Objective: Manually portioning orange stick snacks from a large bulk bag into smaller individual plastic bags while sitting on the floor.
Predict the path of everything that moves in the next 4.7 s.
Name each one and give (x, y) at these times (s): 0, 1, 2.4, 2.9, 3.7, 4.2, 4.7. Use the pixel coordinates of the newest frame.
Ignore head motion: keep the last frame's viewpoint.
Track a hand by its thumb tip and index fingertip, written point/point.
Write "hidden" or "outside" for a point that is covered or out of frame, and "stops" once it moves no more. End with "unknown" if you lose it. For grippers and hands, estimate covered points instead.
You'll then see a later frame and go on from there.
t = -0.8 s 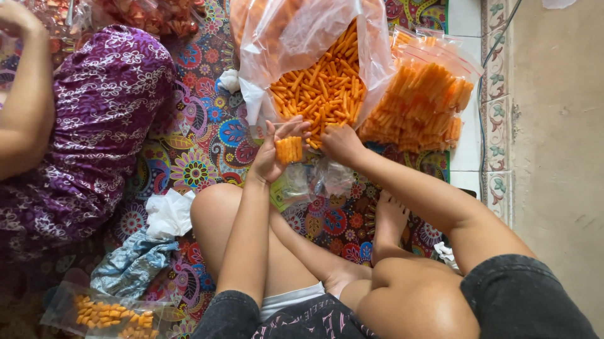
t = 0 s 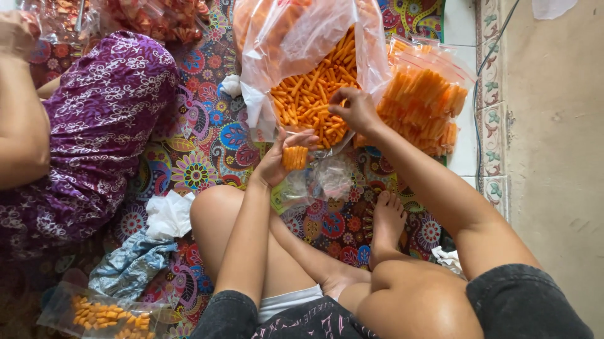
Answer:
orange snack stick: (323, 108) (308, 140) (300, 146) hidden hidden hidden hidden
orange snack stick: hidden hidden hidden hidden (308, 123) (299, 144) hidden
right hand: (327, 111)/(330, 105) (300, 135)/(306, 148) (298, 129)/(301, 139) (336, 99)/(336, 96) (316, 120)/(310, 116) (303, 135)/(296, 132) (315, 107)/(312, 98)

